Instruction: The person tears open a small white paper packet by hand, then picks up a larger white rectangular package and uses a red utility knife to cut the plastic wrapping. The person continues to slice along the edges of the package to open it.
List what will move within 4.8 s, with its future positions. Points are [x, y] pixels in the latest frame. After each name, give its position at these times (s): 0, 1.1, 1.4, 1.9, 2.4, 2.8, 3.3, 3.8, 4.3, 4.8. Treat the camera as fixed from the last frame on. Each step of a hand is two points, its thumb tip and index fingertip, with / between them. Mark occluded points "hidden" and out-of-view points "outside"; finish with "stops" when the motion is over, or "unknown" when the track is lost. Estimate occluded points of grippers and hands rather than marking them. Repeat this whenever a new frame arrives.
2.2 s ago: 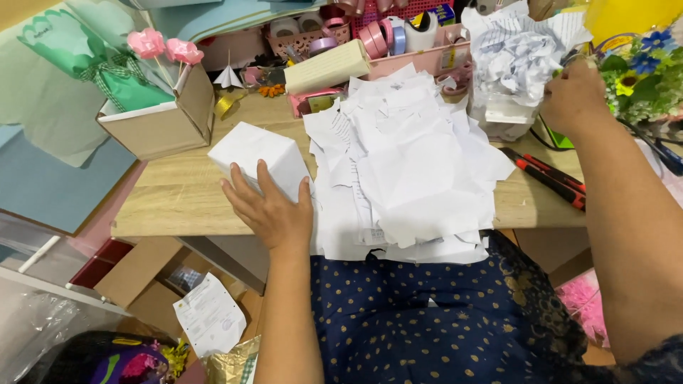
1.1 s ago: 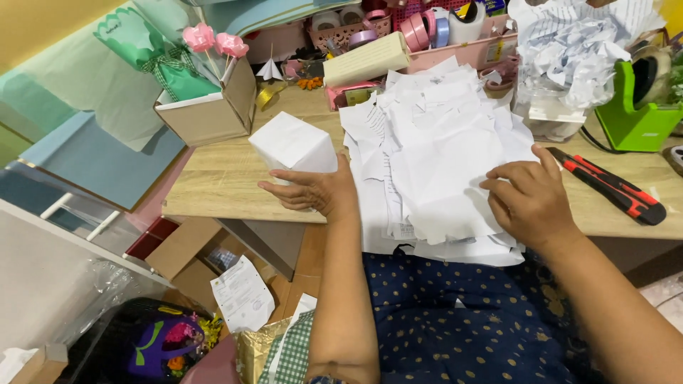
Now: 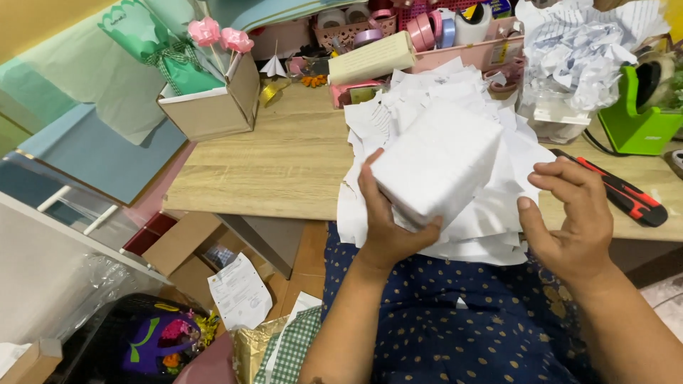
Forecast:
white paper-wrapped rectangular package: [438, 162] [467, 185] [465, 187] [465, 192] [471, 191] [487, 190] [503, 188] [508, 197] [512, 200] [501, 201]
left hand: [426, 212]/[350, 160] [478, 235]/[453, 245] [471, 235]/[437, 240] [467, 246]/[433, 242] [491, 256]/[473, 267] [483, 262]/[419, 215] [429, 204]/[420, 177] [439, 207]/[424, 181] [455, 211]/[449, 192] [460, 220]/[418, 167]
right hand: [524, 198]/[532, 183] [475, 227]/[518, 180] [494, 228]/[522, 177] [514, 200]/[532, 172] [481, 266]/[530, 163] [493, 263]/[563, 175] [501, 259]/[595, 185] [501, 270]/[596, 214] [499, 271]/[588, 233] [509, 229]/[510, 271]

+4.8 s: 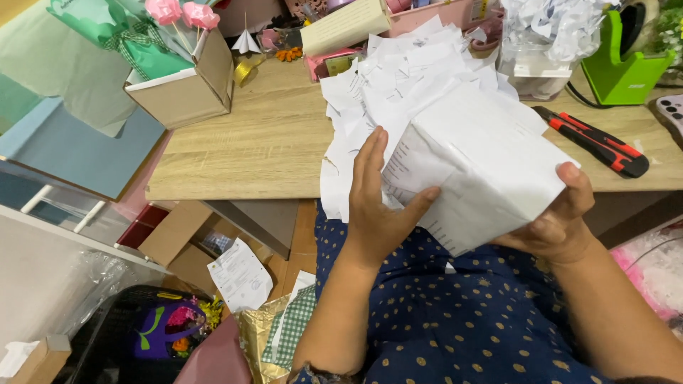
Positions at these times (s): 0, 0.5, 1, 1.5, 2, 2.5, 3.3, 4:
white paper-wrapped rectangular package: [477, 167] [461, 156] [444, 148] [444, 147] [552, 81] [601, 81] [460, 149] [460, 148]
red and black utility knife: [593, 142] [593, 142] [593, 142] [593, 142] [593, 142] [593, 142] [593, 142] [577, 129]
left hand: [435, 190]/[388, 139] [421, 187]/[415, 159] [422, 182]/[409, 154] [418, 172]/[388, 147] [463, 229]/[438, 167] [385, 179]/[417, 157] [431, 215]/[387, 143] [447, 182]/[427, 150]
right hand: [489, 196]/[488, 238] [486, 215]/[531, 132] [478, 195]/[478, 148] [462, 197]/[496, 131] [534, 145]/[621, 104] [580, 145]/outside [475, 196]/[501, 140] [560, 149]/[593, 114]

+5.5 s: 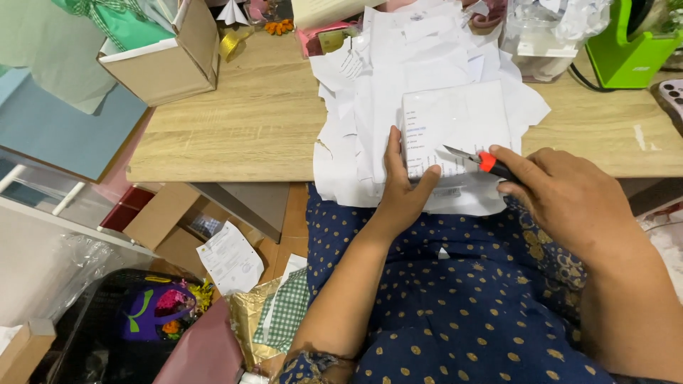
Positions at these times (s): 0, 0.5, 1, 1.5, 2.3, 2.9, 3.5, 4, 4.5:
red and black utility knife: [518, 173] [512, 158] [499, 153] [502, 151] [511, 148] [508, 150] [505, 153] [499, 179] [491, 179]
right hand: [504, 188]/[498, 149] [510, 163]/[484, 154] [513, 150]/[476, 154] [516, 149]/[475, 151] [514, 150]/[489, 145] [514, 150]/[479, 149] [503, 161]/[477, 151] [475, 184]/[480, 166] [475, 180]/[478, 164]

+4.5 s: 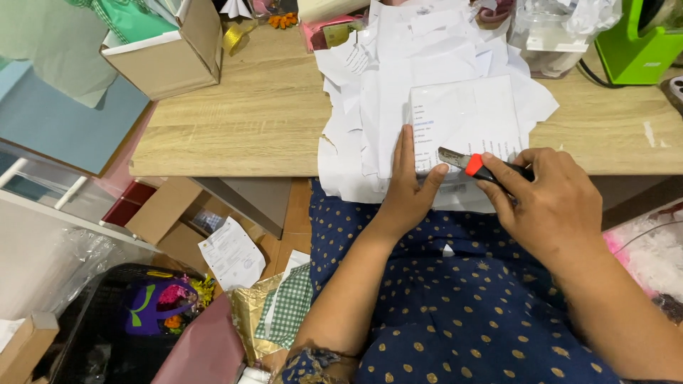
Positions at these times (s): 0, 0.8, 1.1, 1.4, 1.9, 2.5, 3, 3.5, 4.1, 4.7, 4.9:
red and black utility knife: [516, 173] [511, 171] [516, 171] [512, 165] [517, 156] [522, 148] [526, 132] [524, 119] [526, 91] [543, 85] [546, 87]
right hand: [481, 178]/[484, 161] [476, 171]/[482, 156] [478, 171]/[485, 154] [477, 164]/[484, 146] [482, 156]/[488, 138] [486, 147]/[492, 131] [484, 132]/[490, 116] [483, 121]/[489, 103] [490, 101]/[492, 82] [516, 95]/[508, 79] [522, 102]/[513, 85]

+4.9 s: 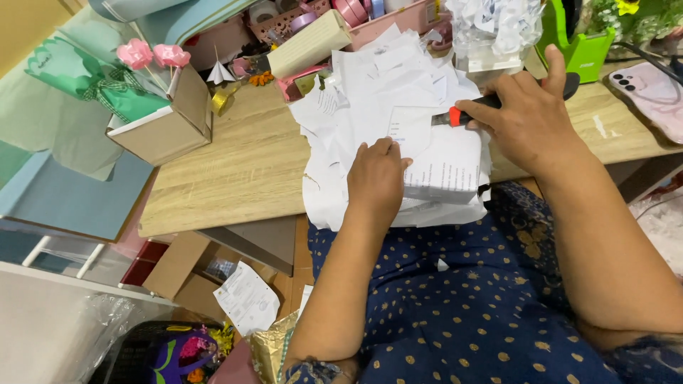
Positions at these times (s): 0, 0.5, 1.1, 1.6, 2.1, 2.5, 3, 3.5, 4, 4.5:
white paper-wrapped rectangular package: [435, 151] [433, 148] [433, 151] [424, 145] [429, 140] [433, 137] [433, 134] stops
red and black utility knife: [493, 103] [553, 110] [525, 143] [493, 152] [486, 208] [474, 209] [462, 200] [468, 215] [469, 204] [476, 170]
left hand: [405, 158]/[393, 155] [372, 169]/[389, 167] [395, 145]/[398, 155] [395, 151]/[395, 160] [401, 150]/[403, 159] [408, 151]/[408, 152] [409, 144]/[408, 147] [410, 145]/[409, 148] [432, 198]/[390, 137] [439, 192]/[372, 120]
right hand: [476, 118]/[463, 106] [534, 112]/[528, 98] [513, 138]/[506, 120] [467, 163]/[485, 122] [462, 188]/[478, 167] [453, 172]/[462, 159] [458, 197]/[453, 151] [450, 195]/[440, 164] [450, 207]/[436, 162] [473, 193]/[451, 166]

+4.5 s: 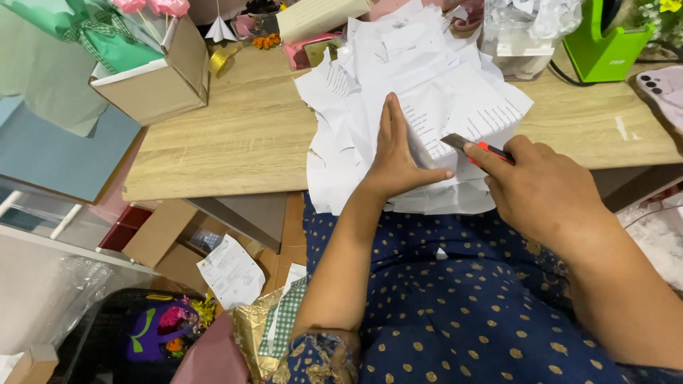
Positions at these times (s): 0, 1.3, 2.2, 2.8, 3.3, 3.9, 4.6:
red and black utility knife: [502, 159] [498, 168] [485, 162] [523, 165] [583, 129] [604, 120] [604, 120]
left hand: [454, 179]/[391, 95] [454, 171]/[390, 101] [456, 174]/[385, 107] [457, 174]/[387, 109] [372, 174]/[343, 135] [442, 146]/[390, 109] [449, 132]/[398, 130]
right hand: [489, 184]/[470, 153] [496, 193]/[469, 158] [478, 184]/[460, 153] [506, 187]/[494, 149] [561, 130]/[556, 105] [526, 123]/[527, 108] [487, 132]/[506, 106]

